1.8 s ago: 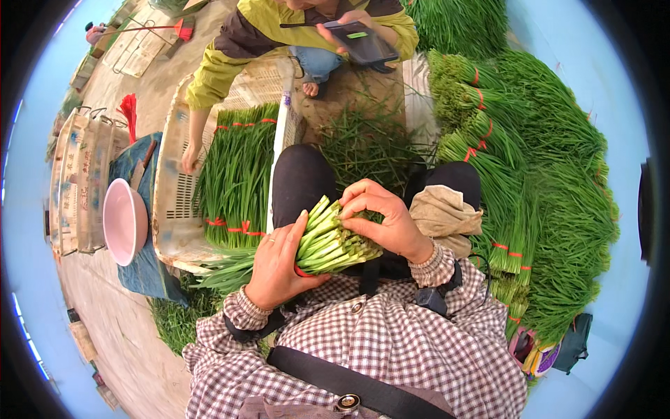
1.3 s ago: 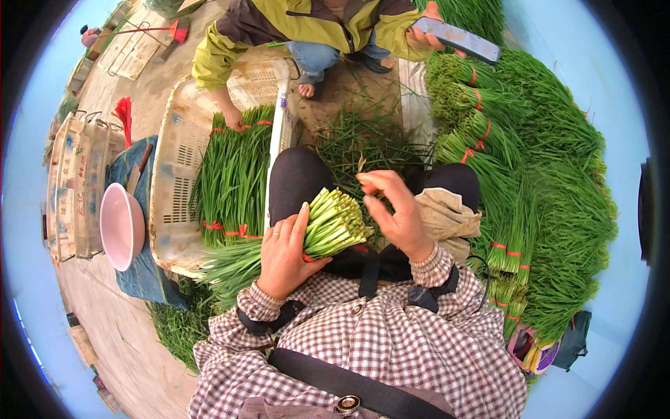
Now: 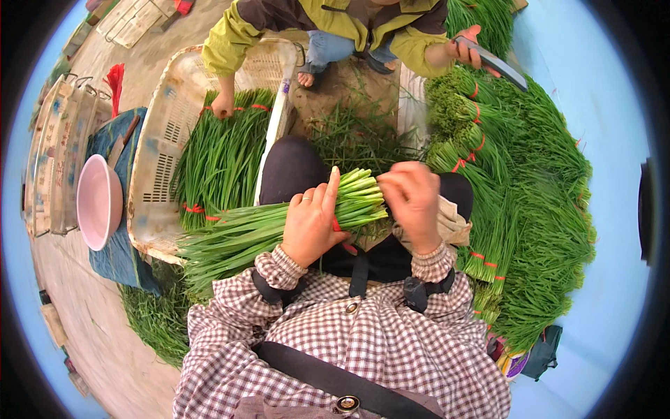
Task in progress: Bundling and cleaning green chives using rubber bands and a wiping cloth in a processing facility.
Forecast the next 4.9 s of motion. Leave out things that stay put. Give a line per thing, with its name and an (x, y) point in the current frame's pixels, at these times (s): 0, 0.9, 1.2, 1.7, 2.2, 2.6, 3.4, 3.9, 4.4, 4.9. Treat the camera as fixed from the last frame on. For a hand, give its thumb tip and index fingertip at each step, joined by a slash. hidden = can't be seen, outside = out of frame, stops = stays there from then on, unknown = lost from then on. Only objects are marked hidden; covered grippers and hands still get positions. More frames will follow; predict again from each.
chive bundle tied with red band: (288, 222) (293, 228) (290, 224) (289, 224) (282, 226) (275, 177) (281, 192) (409, 141) (427, 85) (435, 103)
left hand: (344, 233)/(334, 167) (345, 236)/(339, 171) (343, 234)/(328, 167) (342, 233)/(329, 168) (341, 243)/(340, 182) (294, 192)/(257, 146) (323, 220)/(344, 201) (361, 202)/(383, 179) (404, 185)/(381, 113) (398, 156)/(382, 107)
right hand: (384, 181)/(388, 177) (370, 187)/(363, 184) (484, 149)/(480, 136) (364, 189)/(365, 186) (473, 134)/(473, 121) (365, 146)/(361, 119) (384, 159)/(374, 124) (431, 191)/(406, 161) (385, 187)/(392, 148) (408, 193)/(408, 187)

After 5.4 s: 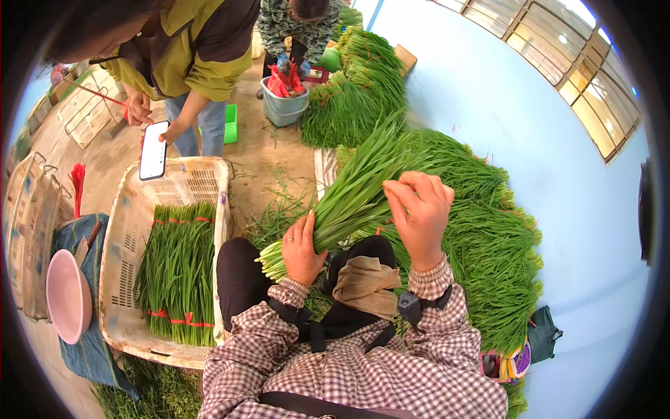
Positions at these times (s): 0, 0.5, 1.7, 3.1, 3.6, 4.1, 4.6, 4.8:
chive bundle tied with red band: (345, 204) (348, 212) (292, 155) (293, 179) (290, 180) (285, 179) (277, 178) (268, 177)
left hand: (323, 246)/(310, 210) (326, 250)/(315, 214) (298, 209)/(260, 193) (295, 221)/(279, 203) (298, 211)/(290, 198) (293, 213)/(285, 201) (288, 215)/(280, 205) (284, 214)/(274, 206)
right hand: (390, 188)/(393, 182) (380, 192)/(383, 183) (374, 225)/(376, 224) (322, 214)/(325, 199) (307, 217)/(312, 198) (311, 209)/(315, 196) (308, 206)/(313, 203) (313, 218)/(318, 214)

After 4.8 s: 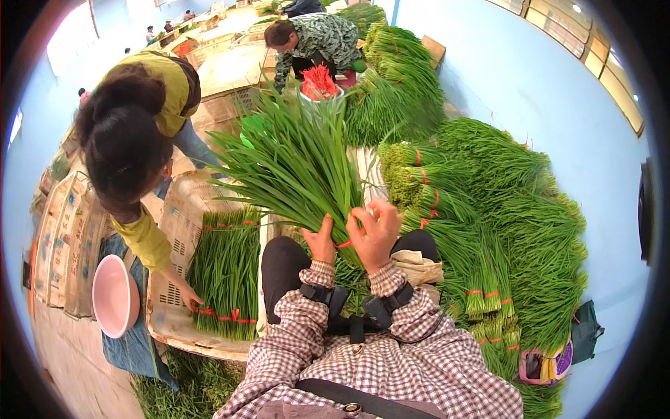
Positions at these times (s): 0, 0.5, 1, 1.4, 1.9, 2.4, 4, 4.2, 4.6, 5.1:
chive bundle tied with red band: (309, 178) (314, 180) (316, 178) (305, 170) (311, 176) (311, 185) (322, 179) (325, 179) (331, 191) (328, 186)
left hand: (326, 212)/(316, 205) (329, 217)/(318, 209) (324, 215)/(315, 211) (316, 203)/(304, 194) (324, 207)/(293, 188) (322, 207)/(309, 199) (321, 216)/(305, 199) (327, 217)/(313, 199) (313, 216)/(313, 214) (320, 213)/(315, 208)
right hand: (351, 214)/(356, 210) (350, 212)/(346, 205) (346, 224)/(339, 221) (345, 229)/(360, 192) (323, 231)/(357, 192) (353, 216)/(382, 189) (332, 196)/(343, 179) (340, 200)/(347, 189) (359, 200)/(374, 184) (375, 218)/(386, 206)

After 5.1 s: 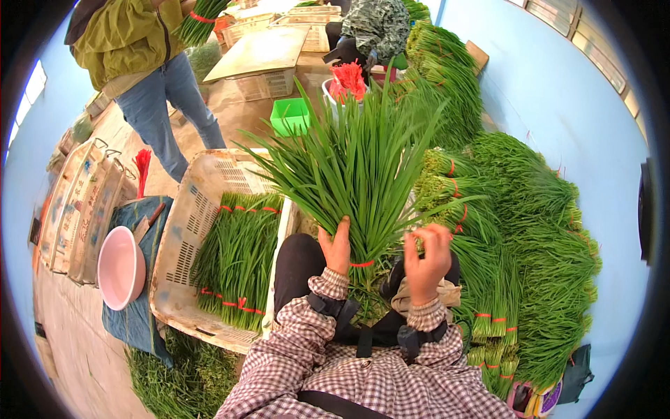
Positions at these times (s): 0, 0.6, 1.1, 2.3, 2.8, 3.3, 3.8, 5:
chive bundle tied with red band: (356, 189) (356, 185) (358, 191) (342, 187) (344, 184) (346, 184) (312, 185) (377, 221)
left hand: (344, 216)/(339, 209) (348, 227)/(346, 215) (349, 225)/(348, 217) (336, 217)/(333, 212) (333, 217)/(332, 211) (335, 217)/(332, 211) (297, 194)/(306, 188) (359, 226)/(348, 216)
right hand: (402, 233)/(416, 222) (358, 193)/(361, 190) (382, 192)/(377, 187) (362, 211)/(366, 204) (361, 211)/(364, 204) (366, 213)/(368, 211) (378, 298)/(377, 298) (370, 238)/(380, 229)

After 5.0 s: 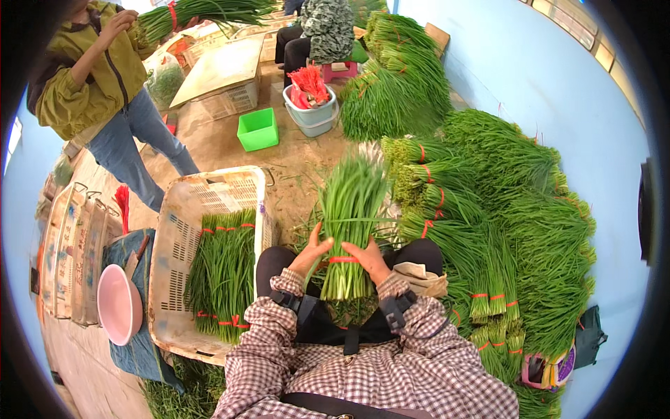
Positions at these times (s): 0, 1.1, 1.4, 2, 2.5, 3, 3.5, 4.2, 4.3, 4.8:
chive bundle tied with red band: (349, 222) (318, 199) (299, 203) (309, 208) (315, 204) (318, 205) (296, 198) (325, 194) (342, 211) (363, 245)
left hand: (329, 231)/(320, 222) (323, 227)/(318, 221) (308, 237)/(308, 231) (316, 229)/(313, 227) (323, 229)/(314, 222) (329, 234)/(324, 228) (297, 221)/(294, 216) (306, 208)/(307, 205) (296, 202)/(302, 200) (333, 254)/(323, 242)
right hand: (343, 240)/(355, 229) (335, 208)/(340, 187) (325, 205)/(329, 201) (350, 288)/(347, 286) (321, 214)/(330, 213) (331, 212)/(325, 214) (363, 261)/(354, 248) (341, 250)/(346, 234) (357, 242)/(344, 244) (379, 241)/(356, 246)

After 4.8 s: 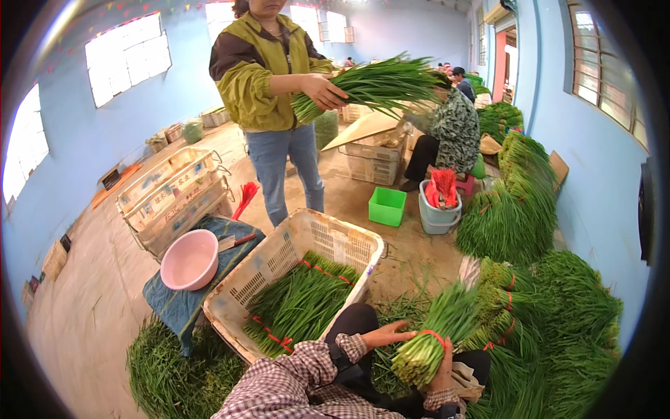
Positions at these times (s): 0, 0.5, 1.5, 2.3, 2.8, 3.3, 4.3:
chive bundle tied with red band: (438, 333) (438, 314) (429, 283) (424, 278) (423, 283) (420, 280) (413, 273)
left hand: (411, 329)/(405, 319) (396, 326)/(391, 309) (418, 305)/(416, 296) (414, 306)/(411, 296) (419, 307)/(413, 296) (415, 304)/(408, 293) (415, 310)/(411, 302)
right hand: (452, 335)/(431, 332) (432, 333)/(426, 325) (434, 318)/(468, 304) (450, 304)/(454, 289) (440, 304)/(441, 297) (435, 307)/(441, 308) (442, 286)/(433, 288)

